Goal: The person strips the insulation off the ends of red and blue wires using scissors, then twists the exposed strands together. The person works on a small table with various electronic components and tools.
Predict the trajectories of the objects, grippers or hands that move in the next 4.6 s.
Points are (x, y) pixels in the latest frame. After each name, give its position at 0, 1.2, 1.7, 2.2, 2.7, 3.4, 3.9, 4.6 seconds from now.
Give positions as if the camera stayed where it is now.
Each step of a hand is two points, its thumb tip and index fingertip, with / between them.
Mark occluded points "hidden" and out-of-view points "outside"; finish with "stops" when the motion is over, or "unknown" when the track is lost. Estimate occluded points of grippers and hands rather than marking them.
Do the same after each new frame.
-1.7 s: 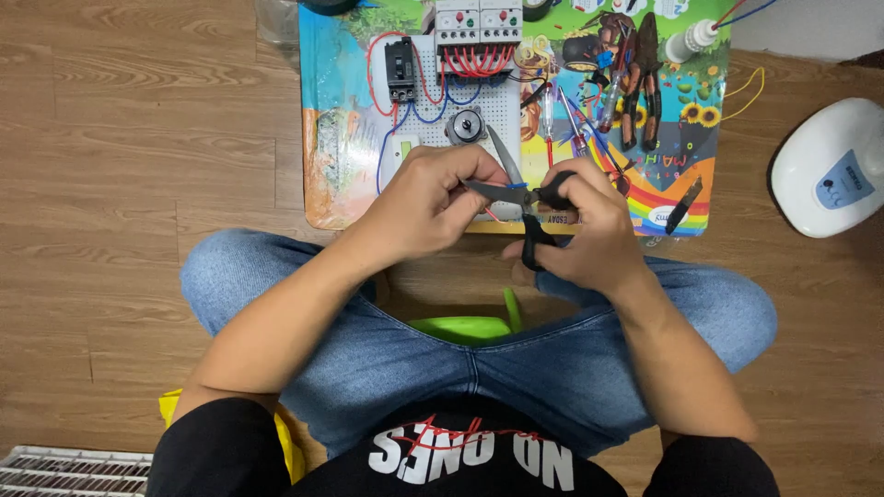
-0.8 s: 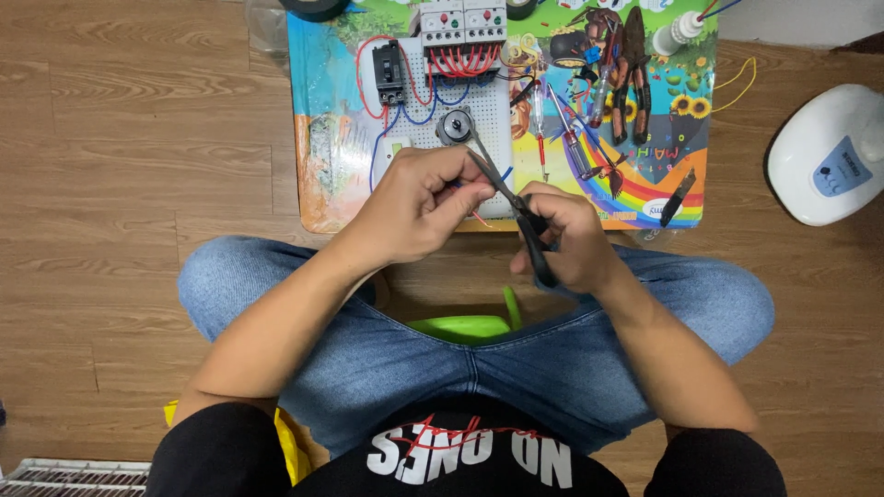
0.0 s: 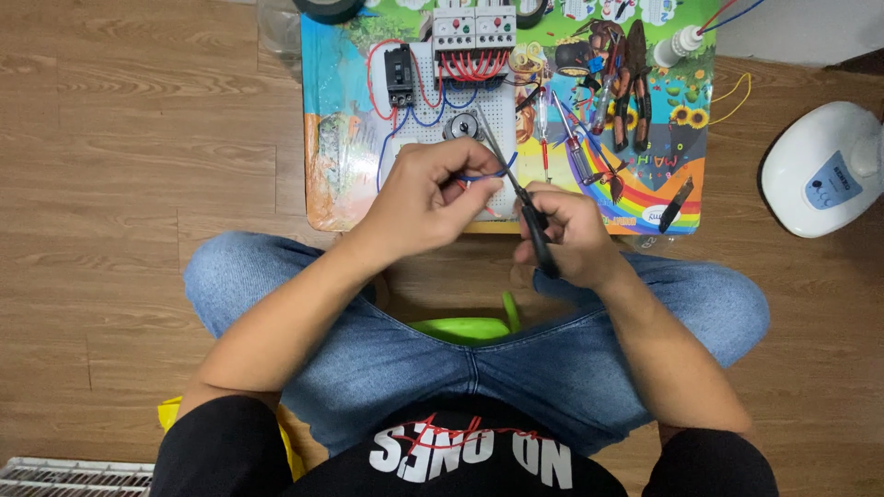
black-handled scissors: (524, 197) (526, 205) (520, 232) (520, 231) (526, 216) (527, 217) (525, 224) (527, 213)
black lamp socket with red and blue wires: (472, 179) (487, 219) (456, 254) (457, 261) (470, 239) (462, 175) (469, 223) (480, 211)
left hand: (498, 181)/(494, 182) (501, 204)/(505, 203) (502, 229)/(508, 235) (507, 227)/(510, 232) (506, 205)/(507, 203) (510, 211)/(508, 227) (519, 214)/(517, 219) (511, 197)/(514, 202)
right hand: (503, 260)/(527, 240) (494, 251)/(544, 209) (487, 270)/(541, 219) (512, 298)/(519, 252) (504, 289)/(506, 214) (483, 256)/(551, 208) (542, 308)/(514, 264) (495, 282)/(506, 231)

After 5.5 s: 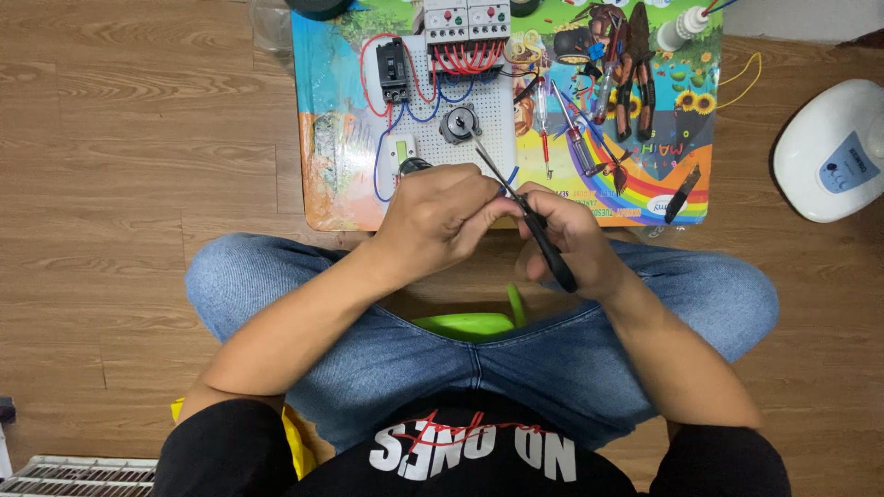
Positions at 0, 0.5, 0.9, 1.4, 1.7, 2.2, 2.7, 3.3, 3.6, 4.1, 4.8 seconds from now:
black-handled scissors: (522, 204) (612, 121) (597, 103) (602, 108) (640, 100) outside (740, 2) (648, 172) (601, 117) (708, 67) (698, 82)
black lamp socket with red and blue wires: (416, 167) (484, 172) (460, 205) (490, 164) (517, 157) (490, 145) (492, 126) (482, 142) stops
white lamp socket with red and blue wires: (682, 28) (682, 28) (682, 28) (682, 28) (682, 28) (682, 28) (685, 34) (499, 234) (453, 251) (385, 170) (359, 173)
left hand: (510, 197)/(502, 209) (498, 183)/(507, 178) (486, 171)/(501, 170) (483, 169)/(504, 160) (515, 162)/(535, 149) (477, 105)/(478, 75) (503, 137)/(505, 74) (531, 250)/(541, 187) (493, 218)/(516, 227) (404, 108)/(416, 92) (397, 90)/(408, 83)
right hand: (521, 277)/(520, 235) (586, 139)/(601, 173) (574, 140)/(610, 144) (574, 140)/(626, 133) (624, 136)/(629, 137) outside/(751, 17) outside/(741, 12) (600, 209)/(608, 200) (556, 179)/(562, 179) (631, 128)/(631, 131) (622, 146)/(620, 148)

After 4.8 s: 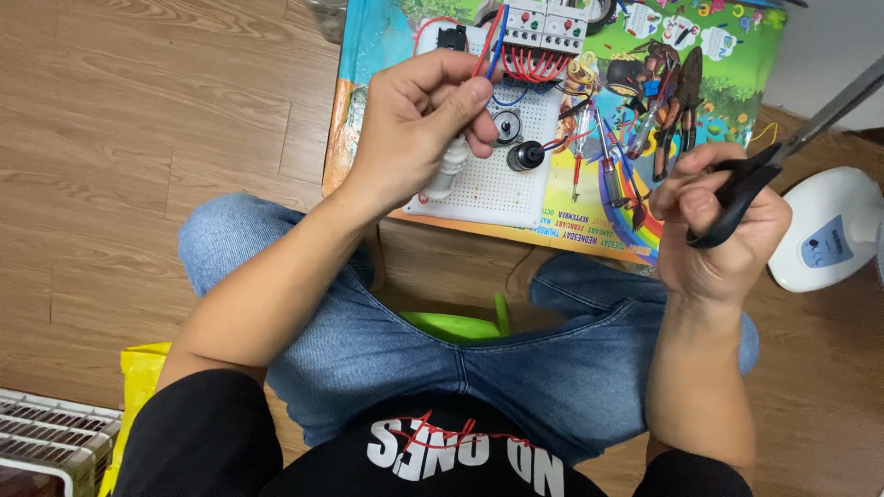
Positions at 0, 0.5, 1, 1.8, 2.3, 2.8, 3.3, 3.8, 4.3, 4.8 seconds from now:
black-handled scissors: (783, 150) (754, 156) (624, 169) (629, 169) (602, 198) (562, 210) (563, 214) stops
white lamp socket with red and blue wires: (446, 168) (448, 190) (577, 209) (483, 246) (532, 193) (535, 208) (534, 221) (535, 222) stops
left hand: (487, 87)/(496, 81) (513, 119)/(514, 116) (557, 226)/(560, 220) (549, 188)/(560, 197) (545, 184)/(563, 190) (538, 187)/(562, 198) (533, 200)/(560, 213) (536, 196)/(560, 211) stops
right hand: (691, 195)/(680, 194) (686, 225)/(665, 212) (564, 207)/(584, 199) (575, 195)/(589, 191) (550, 258)/(578, 219) (523, 270)/(583, 228) (522, 257)/(591, 225) (521, 254)/(591, 226) (521, 266)/(585, 224) (516, 266)/(580, 232)

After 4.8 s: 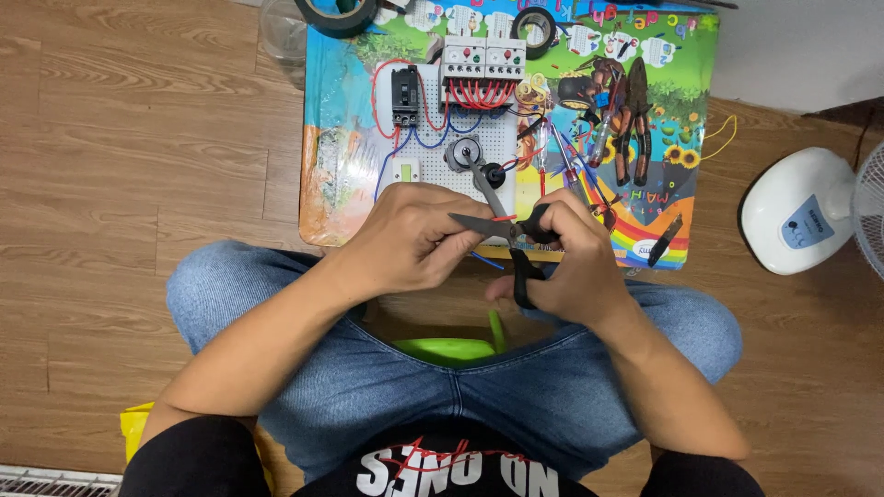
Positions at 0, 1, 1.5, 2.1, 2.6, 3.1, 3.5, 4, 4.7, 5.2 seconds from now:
black-handled scissors: (512, 232) (509, 234) (512, 235) (532, 204) (530, 208) (572, 191) (518, 222) (520, 232) stops
white lamp socket with red and blue wires: (479, 250) (487, 224) (489, 230) (474, 253) (472, 256) (433, 257) (436, 270) (485, 251) (487, 234) (493, 233)
left hand: (484, 222)/(502, 235) (483, 218)/(497, 227) (484, 217)/(500, 227) (479, 167)/(490, 151) (464, 158)/(479, 150) (486, 194)/(494, 184) (487, 205)/(499, 209) (483, 222)/(504, 233) (480, 218)/(480, 242) (484, 215)/(491, 240)
right hand: (480, 286)/(538, 246) (494, 304)/(510, 273) (527, 295)/(509, 281) (482, 258)/(491, 224) (473, 258)/(486, 226) (517, 236)/(538, 220) (480, 285)/(529, 238) (482, 270)/(548, 229) (510, 302)/(513, 265) (525, 297)/(513, 272)

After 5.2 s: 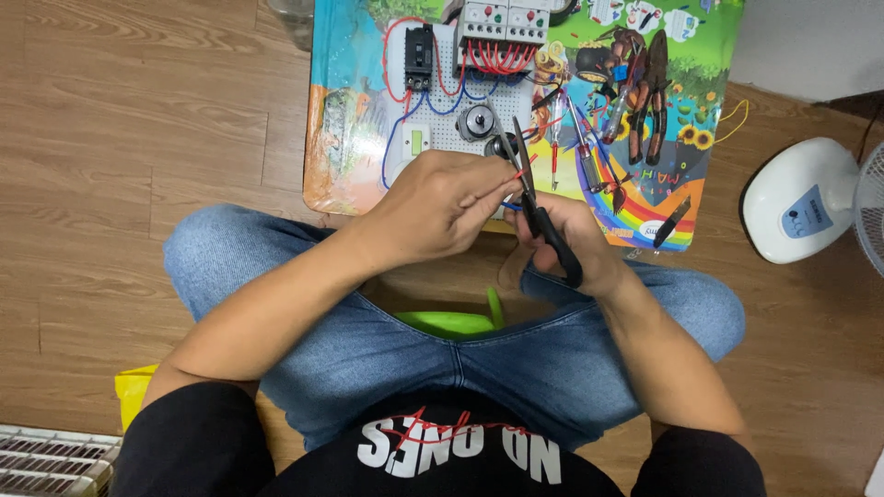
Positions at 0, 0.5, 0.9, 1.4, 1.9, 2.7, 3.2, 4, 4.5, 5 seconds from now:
black-handled scissors: (530, 200) (539, 202) (542, 196) (530, 189) (531, 203) (531, 201) (568, 195) (573, 199) (536, 197) (532, 207)
white lamp socket with red and blue wires: (512, 197) (513, 203) (524, 160) (522, 179) (533, 177) (524, 171) (522, 172) (462, 243) (510, 208) (511, 220)
left hand: (505, 178)/(509, 205) (498, 188)/(523, 203) (504, 164)/(527, 159) (506, 181)/(513, 197) (512, 189)/(511, 209) (510, 178)/(524, 188) (515, 175)/(534, 176) (511, 174)/(523, 182) (508, 195)/(521, 190) (523, 194)/(530, 203)
right hand: (539, 266)/(524, 242) (571, 262)/(527, 248) (498, 260)/(539, 206) (490, 229)/(553, 190) (495, 273)/(535, 225) (506, 278)/(523, 225) (528, 252)/(565, 203) (538, 258)/(557, 193) (492, 255)/(554, 194) (524, 294)/(523, 238)

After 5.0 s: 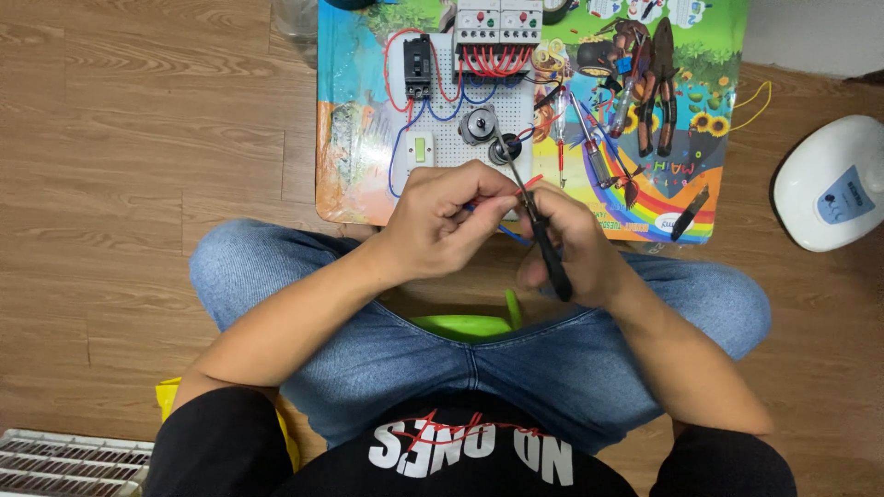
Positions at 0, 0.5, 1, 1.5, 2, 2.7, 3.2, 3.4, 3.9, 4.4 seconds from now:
black-handled scissors: (530, 207) (534, 210) (688, 126) (669, 124) (628, 146) (672, 90) (612, 142) (620, 142) (622, 137) (530, 186)
white lamp socket with red and blue wires: (503, 221) (501, 225) (501, 200) (466, 238) (534, 201) (513, 137) (489, 229) (491, 231) (480, 231) (500, 147)
left hand: (512, 195)/(520, 204) (514, 198)/(520, 207) (497, 180)/(499, 181) (512, 177)/(523, 184) (532, 196)/(534, 203) (503, 148)/(507, 140) (541, 185)/(544, 174) (545, 194)/(540, 187) (528, 172)/(536, 173) (508, 150)/(517, 158)
right hand: (524, 294)/(525, 238) (574, 281)/(512, 255) (708, 128)/(641, 164) (599, 151)/(603, 137) (545, 185)/(548, 172) (635, 148)/(696, 141) (554, 182)/(564, 155) (551, 177)/(559, 166) (559, 178)/(568, 186) (496, 270)/(532, 238)

